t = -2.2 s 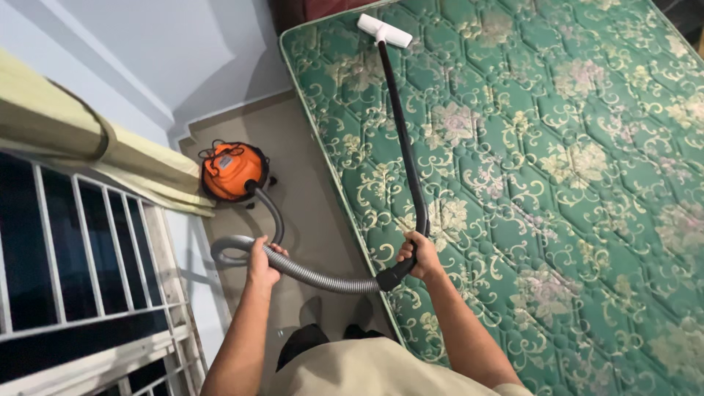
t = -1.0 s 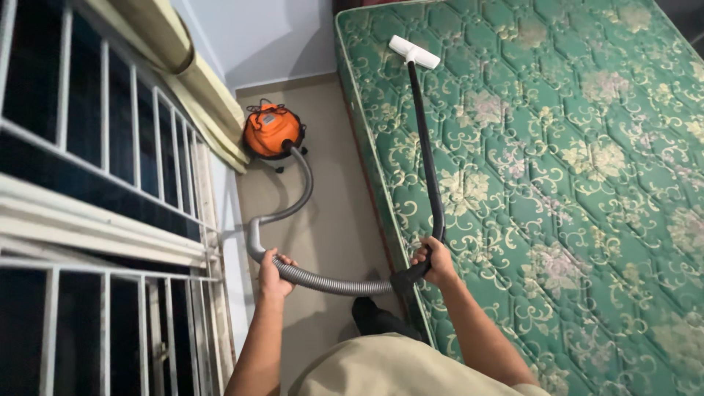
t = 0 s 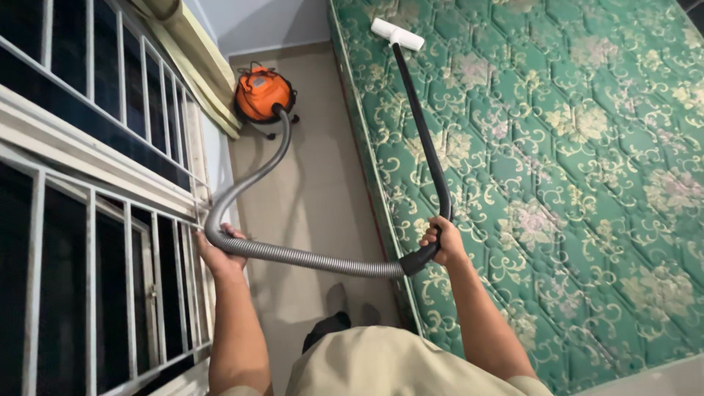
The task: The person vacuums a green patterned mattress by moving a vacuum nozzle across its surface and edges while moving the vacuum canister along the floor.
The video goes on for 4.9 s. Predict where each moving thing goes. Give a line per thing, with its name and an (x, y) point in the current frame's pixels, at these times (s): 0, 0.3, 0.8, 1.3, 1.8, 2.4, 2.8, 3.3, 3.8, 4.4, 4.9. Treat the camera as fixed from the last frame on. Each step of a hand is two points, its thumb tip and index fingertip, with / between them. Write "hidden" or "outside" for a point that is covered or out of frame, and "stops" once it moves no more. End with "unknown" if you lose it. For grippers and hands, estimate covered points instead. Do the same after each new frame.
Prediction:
black vacuum wand with white nozzle: (425, 134) (430, 133) (430, 128) (426, 116) (383, 110) (359, 112) (363, 98) (365, 66) (369, 44) (372, 51) (358, 56)
grey ribbed vacuum hose: (217, 235) (209, 240) (198, 251) (222, 235) (208, 205) (255, 170) (266, 157) (282, 147) (270, 138) (255, 114) (250, 111)
orange vacuum canister: (264, 96) (264, 96) (267, 105) (256, 118) (240, 123) (250, 135) stops
left hand: (195, 230)/(220, 224) (200, 233)/(214, 233) (184, 243)/(202, 240) (218, 224)/(227, 223) (212, 197)/(214, 198) (263, 171)/(263, 171) (271, 163)/(268, 160) (291, 164)/(288, 155) (281, 157)/(283, 161) (271, 128)/(267, 136) (265, 131)/(261, 131)
right hand: (431, 219)/(436, 227) (438, 215)/(442, 221) (435, 208)/(438, 213) (431, 194)/(438, 203) (380, 191)/(386, 197) (351, 191)/(357, 199) (354, 181)/(360, 190) (361, 148)/(366, 157) (366, 125)/(370, 130) (373, 128)/(377, 141) (357, 142)/(360, 151)

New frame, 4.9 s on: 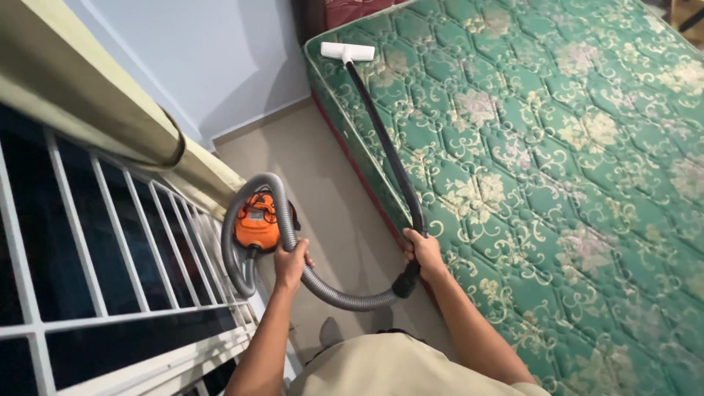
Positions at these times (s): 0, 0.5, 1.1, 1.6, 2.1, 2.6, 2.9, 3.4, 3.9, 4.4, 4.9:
black vacuum wand with white nozzle: (386, 145) (386, 141) (389, 117) (392, 106) (395, 108) (405, 115) (406, 120) (394, 116) (396, 102) (399, 94) (404, 103)
grey ribbed vacuum hose: (286, 224) (285, 218) (302, 200) (307, 195) (306, 191) (311, 180) (313, 174) (294, 163) (285, 164) (283, 162) (294, 167)
left hand: (306, 240)/(302, 241) (303, 234)/(298, 233) (320, 214)/(315, 215) (325, 206)/(319, 207) (326, 205)/(321, 207) (328, 193)/(323, 193) (326, 187)/(323, 190) (308, 171)/(305, 174) (299, 176)/(296, 179) (298, 176)/(296, 179) (308, 179)/(307, 182)
right hand: (406, 230)/(411, 240) (395, 227)/(401, 237) (397, 198)/(402, 210) (399, 195)/(404, 206) (406, 197)/(411, 204) (417, 208)/(419, 216) (412, 213)/(416, 224) (394, 213)/(395, 206) (396, 189)/(398, 200) (395, 174)/(399, 181) (403, 193)/(403, 199)

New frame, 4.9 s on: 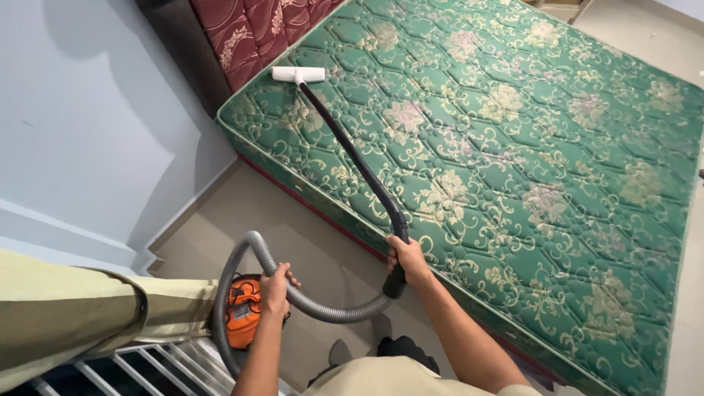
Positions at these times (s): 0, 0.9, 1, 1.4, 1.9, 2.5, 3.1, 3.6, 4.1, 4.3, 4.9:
black vacuum wand with white nozzle: (352, 153) (359, 152) (358, 152) (357, 145) (358, 122) (361, 93) (365, 79) (362, 91) (356, 97) (354, 106) (390, 137)
grey ribbed vacuum hose: (265, 257) (262, 256) (260, 255) (267, 243) (265, 219) (269, 197) (270, 184) (266, 184) (252, 196) (251, 199) (281, 207)
left hand: (286, 263)/(285, 267) (283, 265)/(281, 268) (281, 261)/(278, 263) (282, 250)/(280, 248) (269, 221)/(275, 222) (283, 195)/(282, 200) (283, 181)/(282, 186) (281, 182)/(280, 187) (269, 195)/(268, 201) (268, 199)/(267, 204) (295, 210)/(294, 215)
right hand: (388, 239)/(391, 244) (390, 236)/(395, 246) (388, 232)/(394, 241) (386, 230)/(391, 238) (385, 203)/(387, 210) (385, 171)/(388, 179) (385, 154)/(388, 161) (383, 168)/(386, 177) (372, 176)/(375, 183) (369, 189)/(372, 199) (386, 227)/(389, 238)

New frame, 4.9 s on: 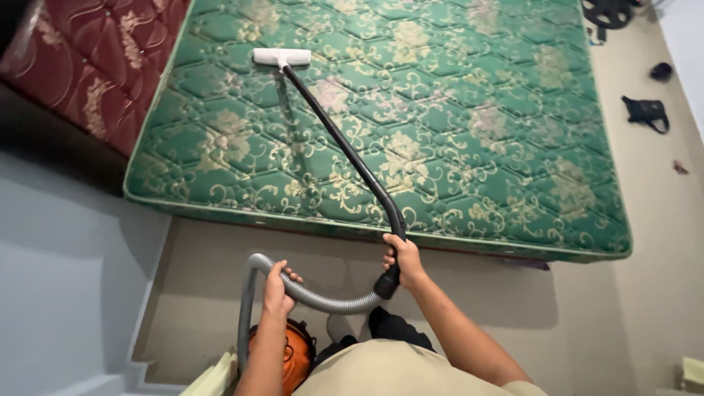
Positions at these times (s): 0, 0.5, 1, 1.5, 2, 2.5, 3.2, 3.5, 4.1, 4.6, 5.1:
black vacuum wand with white nozzle: (344, 146) (389, 147) (424, 146) (441, 149) (453, 146) (467, 146) (479, 149) (470, 147) (454, 144) stops
grey ribbed vacuum hose: (267, 266) (299, 257) (325, 251) (337, 246) (342, 242) (351, 238) (352, 234) (343, 232) (326, 227) stops
left hand: (283, 262)/(284, 266) (314, 251)/(315, 258) (341, 247)/(340, 252) (354, 244)/(353, 250) (360, 240)/(360, 246) (369, 238)/(368, 242) (370, 235)/(369, 241) (362, 232)/(360, 237) (342, 227)/(341, 233) stops
right hand: (386, 236)/(394, 244) (423, 236)/(430, 244) (456, 237)/(461, 247) (470, 240)/(475, 249) (480, 237)/(482, 245) (492, 239)/(495, 248) (495, 245)/(497, 254) (483, 245)/(485, 254) (460, 239)/(462, 249) (454, 241)/(456, 250) (454, 241)/(455, 250)

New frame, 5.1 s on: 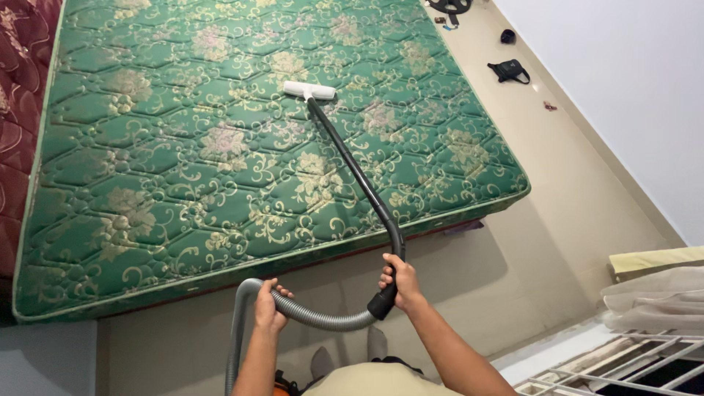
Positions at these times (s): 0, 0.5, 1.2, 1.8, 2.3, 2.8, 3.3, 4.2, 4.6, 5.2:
black vacuum wand with white nozzle: (355, 168) (355, 167) (354, 169) (355, 171) (352, 172) (356, 173) (367, 168) (381, 173) (385, 173) (379, 173)

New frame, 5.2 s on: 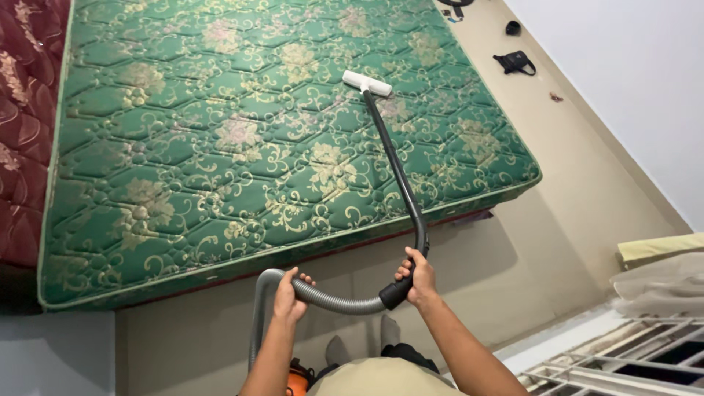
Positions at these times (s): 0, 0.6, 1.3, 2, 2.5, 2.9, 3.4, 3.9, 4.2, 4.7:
black vacuum wand with white nozzle: (394, 163) (392, 168) (395, 170) (395, 170) (411, 162) (407, 163) (413, 163) (417, 159) (417, 161) (422, 157)
grey ribbed vacuum hose: (277, 276) (285, 273) (282, 276) (284, 277) (289, 268) (289, 266) (292, 266) (296, 261) stops
left hand: (295, 268)/(298, 273) (304, 267)/(305, 271) (302, 271)/(304, 274) (303, 273)/(304, 278) (309, 263)/(309, 268) (310, 262)/(310, 266) (312, 261)/(311, 266) (314, 256)/(314, 260) (318, 257)/(319, 260) (320, 254)/(320, 259)
right hand: (409, 248)/(411, 257) (405, 249)/(408, 259) (405, 257)/(407, 265) (405, 256)/(407, 265) (414, 237)/(416, 246) (414, 243)/(416, 252) (416, 247)/(417, 254) (419, 241)/(420, 249) (422, 244)/(424, 252) (424, 238)/(426, 247)

